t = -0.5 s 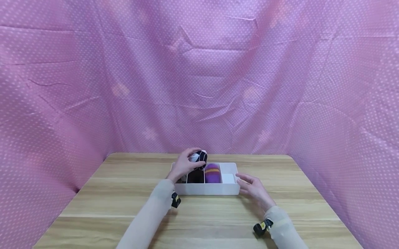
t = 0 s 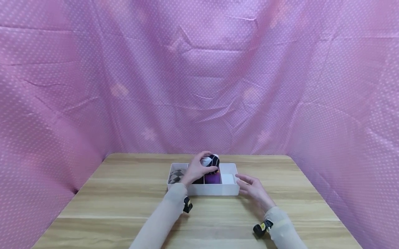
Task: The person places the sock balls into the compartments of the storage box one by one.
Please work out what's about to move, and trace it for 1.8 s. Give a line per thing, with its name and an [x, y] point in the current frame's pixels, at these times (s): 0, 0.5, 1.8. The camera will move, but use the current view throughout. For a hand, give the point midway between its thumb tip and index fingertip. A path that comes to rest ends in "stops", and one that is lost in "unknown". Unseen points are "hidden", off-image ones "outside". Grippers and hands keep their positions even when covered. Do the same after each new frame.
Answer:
black and white sock ball: [211, 163] [222, 165] [232, 180]
left hand: [212, 160] [223, 161] [230, 170]

